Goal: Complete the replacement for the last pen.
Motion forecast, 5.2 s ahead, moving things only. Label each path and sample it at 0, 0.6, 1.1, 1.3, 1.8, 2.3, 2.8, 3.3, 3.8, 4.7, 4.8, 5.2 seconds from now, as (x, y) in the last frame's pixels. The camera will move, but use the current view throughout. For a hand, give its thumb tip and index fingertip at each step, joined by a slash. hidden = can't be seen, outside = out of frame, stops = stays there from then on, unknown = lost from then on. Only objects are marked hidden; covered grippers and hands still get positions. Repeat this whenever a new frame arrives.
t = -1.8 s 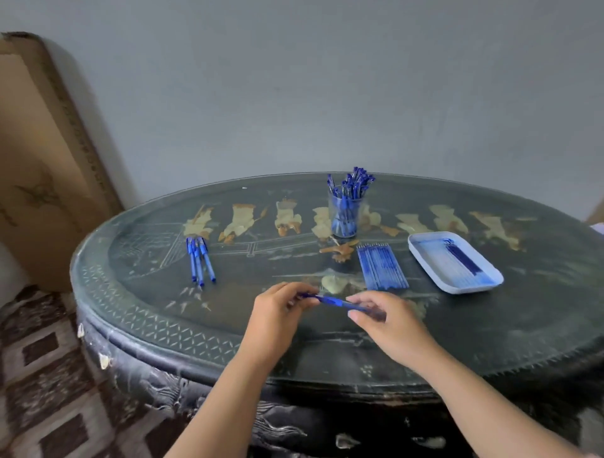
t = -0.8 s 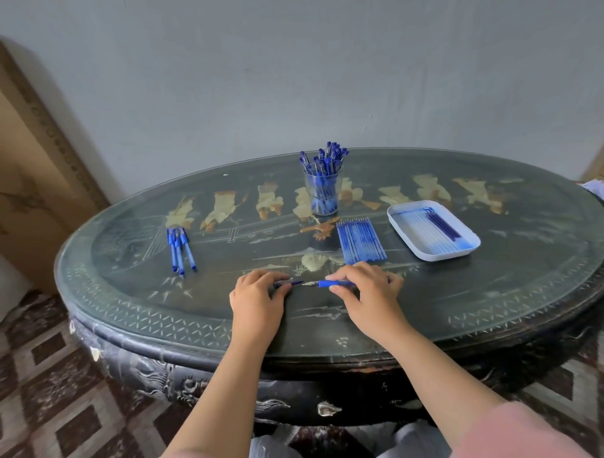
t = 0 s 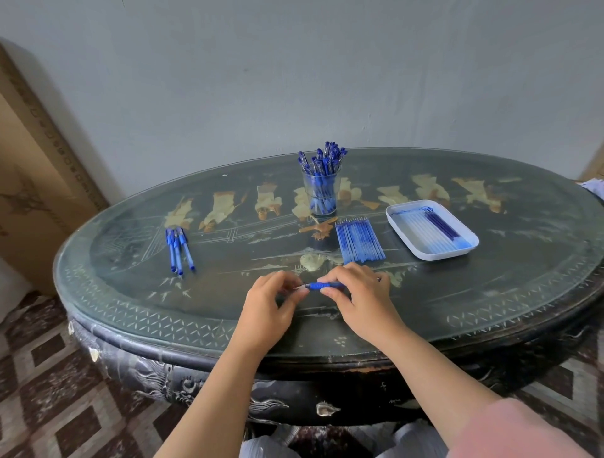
blue pen with rubber grip: (330, 286) (331, 284) (333, 284) (333, 284) (327, 271) (309, 284) (265, 266) (236, 251) (240, 250) (241, 251) (241, 250) (236, 247)
small metal pen tip: (299, 287) hidden hidden hidden hidden hidden (284, 295) stops
used pale blue pen refill: hidden hidden hidden hidden hidden (309, 249) (351, 171) (332, 231) (337, 242) stops
full dark blue pen refill: hidden hidden hidden hidden hidden hidden hidden hidden hidden (433, 219) (433, 219) (374, 182)
left hand: (307, 293)/(302, 288) (286, 279)/(290, 295) (271, 301)/(283, 300) (276, 296)/(288, 297) (308, 297)/(302, 282) (318, 308)/(305, 296) (278, 289)/(266, 279) (249, 258)/(239, 258) (253, 258)/(242, 258) (255, 259)/(244, 259) (256, 260)/(245, 259) (246, 263)/(240, 255)
right hand: (323, 290)/(321, 286) (326, 287)/(323, 284) (327, 286)/(323, 280) (326, 286)/(322, 280) (324, 273)/(324, 269) (307, 249)/(303, 253) (378, 154)/(371, 136) (330, 223)/(333, 221) (332, 231)/(338, 230) (454, 233)/(454, 231) (454, 232)/(455, 232) (381, 198)/(379, 188)

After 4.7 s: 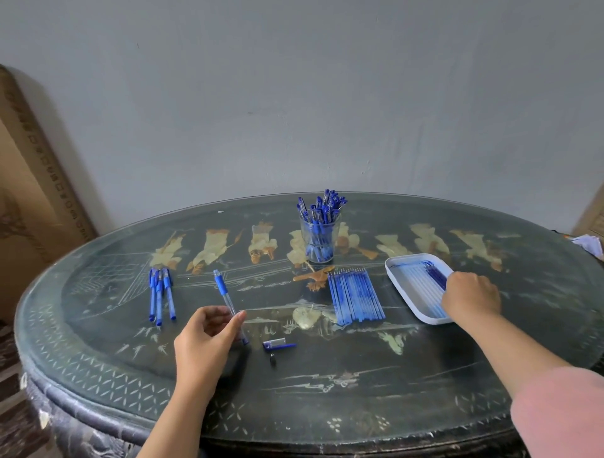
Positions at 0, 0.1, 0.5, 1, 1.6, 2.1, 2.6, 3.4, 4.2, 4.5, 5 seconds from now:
blue pen with rubber grip: (229, 305) (229, 304) (224, 300) (222, 319) (221, 317) (222, 318) (225, 318) (227, 320) (227, 318) (223, 320) (223, 322)
small metal pen tip: (273, 359) (273, 359) (273, 359) (273, 359) (273, 359) (273, 359) (270, 358) (220, 291) (227, 285) (220, 289) (218, 290)
full dark blue pen refill: (435, 275) (435, 275) (376, 237) (232, 240) (210, 265) (222, 295) (224, 293) hidden hidden hidden hidden
left hand: (244, 315)/(231, 314) (245, 316)/(232, 314) (233, 319)/(228, 310) (225, 339)/(226, 328) (225, 338)/(223, 326) (227, 338)/(225, 326) stops
right hand: (457, 293)/(457, 290) (458, 292)/(458, 291) (382, 254)/(380, 243) (228, 255)/(226, 252) (210, 285)/(208, 283) (234, 303)/(226, 300) (267, 356)/(270, 357) (211, 293)/(226, 290) (210, 291)/(220, 275) (214, 291)/(215, 282) (213, 288)/(216, 294)

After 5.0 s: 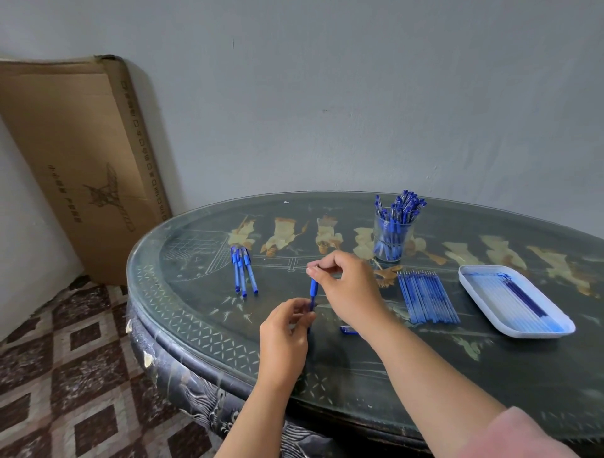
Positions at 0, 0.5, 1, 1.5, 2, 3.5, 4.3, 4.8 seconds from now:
blue pen with rubber grip: (312, 300) (310, 296) (314, 297) (313, 294) (310, 293) (392, 214) hidden hidden
clear pen cap with blue clip: (349, 330) (350, 323) (316, 252) (315, 263) (309, 265) (390, 195) hidden hidden
left hand: (310, 318)/(314, 308) (308, 316)/(312, 304) (310, 317)/(315, 305) (310, 317)/(315, 305) (308, 318)/(312, 308) (201, 268)/(208, 265) stops
right hand: (309, 268)/(312, 274) (350, 328)/(346, 321) (311, 257)/(322, 246) (310, 271)/(312, 260) (307, 272)/(306, 255) (403, 195)/(406, 206) (255, 279)/(261, 292) (255, 281)/(260, 291)

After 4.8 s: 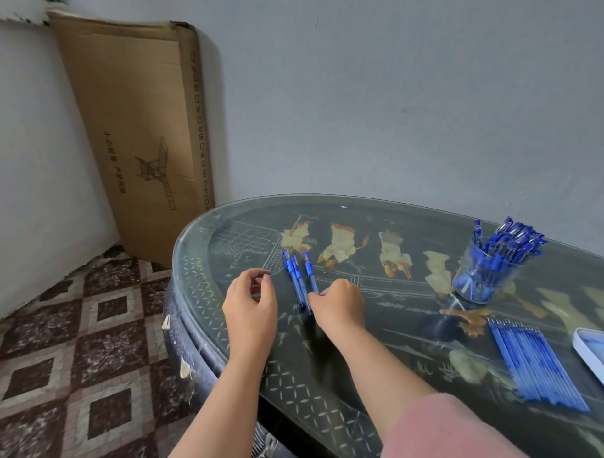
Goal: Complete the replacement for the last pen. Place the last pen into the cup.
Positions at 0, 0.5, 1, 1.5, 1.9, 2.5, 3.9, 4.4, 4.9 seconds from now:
blue pen with rubber grip: (313, 281) (380, 314) (477, 397) (479, 406) (479, 406) (479, 407) (490, 403) (488, 406) (487, 398)
clear pen cap with blue clip: (308, 262) (351, 286) (425, 370) (435, 391) (437, 393) (442, 396) (434, 377) stops
left hand: (264, 278)/(270, 276) (333, 312)/(337, 278) (431, 383)/(437, 376) (452, 401)/(453, 396) (436, 383)/(441, 409) (437, 377)/(440, 418) (465, 399)/(455, 365) (476, 400)/(446, 386) (439, 374)/(423, 397)
right hand: (315, 299)/(320, 313) (405, 347)/(407, 351) (488, 418)/(477, 397) (460, 415)/(468, 406) (471, 409)/(471, 406) (475, 408)/(474, 403) (479, 407)/(481, 395) (476, 409)/(478, 395) (481, 405)/(482, 392)

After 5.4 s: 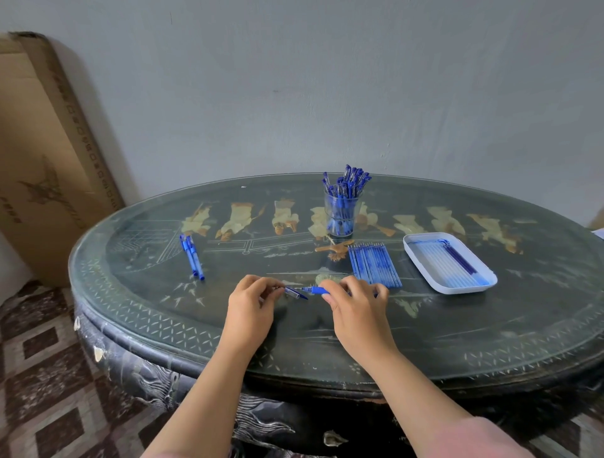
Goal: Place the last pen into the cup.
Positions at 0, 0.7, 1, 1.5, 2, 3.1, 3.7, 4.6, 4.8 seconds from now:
blue pen with rubber grip: (328, 292) (329, 291) (313, 282) (291, 287) (296, 291) (251, 255) (254, 256) (310, 267) (328, 278)
used pale blue pen refill: hidden hidden hidden (287, 253) (310, 215) (350, 260) stops
left hand: (278, 293)/(282, 291) (288, 304)/(284, 292) (296, 304)/(284, 285) (300, 304)/(292, 301) (301, 307)/(294, 305) (257, 263)/(255, 265) (260, 264)/(258, 266) (316, 285)/(316, 285) (333, 296)/(332, 296)
right hand: (331, 298)/(325, 288) (331, 294)/(328, 288) (307, 286)/(306, 279) (285, 261)/(286, 255) (331, 182)/(324, 182) (346, 249)/(348, 251) (347, 252)/(351, 251) (455, 274)/(447, 276) (475, 270)/(468, 273)

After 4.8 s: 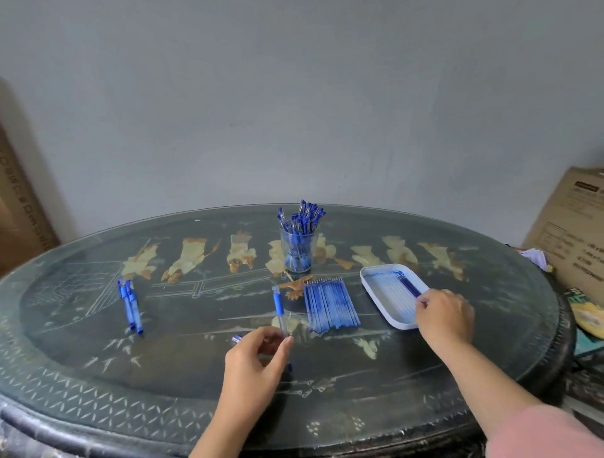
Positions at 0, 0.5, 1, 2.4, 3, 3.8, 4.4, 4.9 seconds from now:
blue pen with rubber grip: (282, 325) (280, 322) (286, 326) (291, 328) (291, 327) (191, 313) (192, 328) (195, 328)
small metal pen tip: (239, 354) (239, 354) (239, 354) (239, 354) (239, 354) (239, 354) (208, 299) (190, 294)
full dark blue pen refill: (410, 286) (411, 289) (334, 247) (299, 247) (303, 247) (185, 286) (194, 299) hidden
left hand: (289, 345)/(288, 345) (286, 342)/(285, 339) (288, 343)/(289, 339) (292, 347)/(292, 337) (292, 345)/(291, 336) (199, 331)/(197, 324) (194, 348)/(193, 339) (195, 349)/(194, 339)
right hand: (428, 302)/(423, 305) (428, 309)/(432, 307) (318, 271)/(313, 270) (294, 274)/(292, 279) (295, 275)/(291, 278) (258, 341)/(250, 341) (212, 297)/(205, 299) (188, 291)/(180, 294)

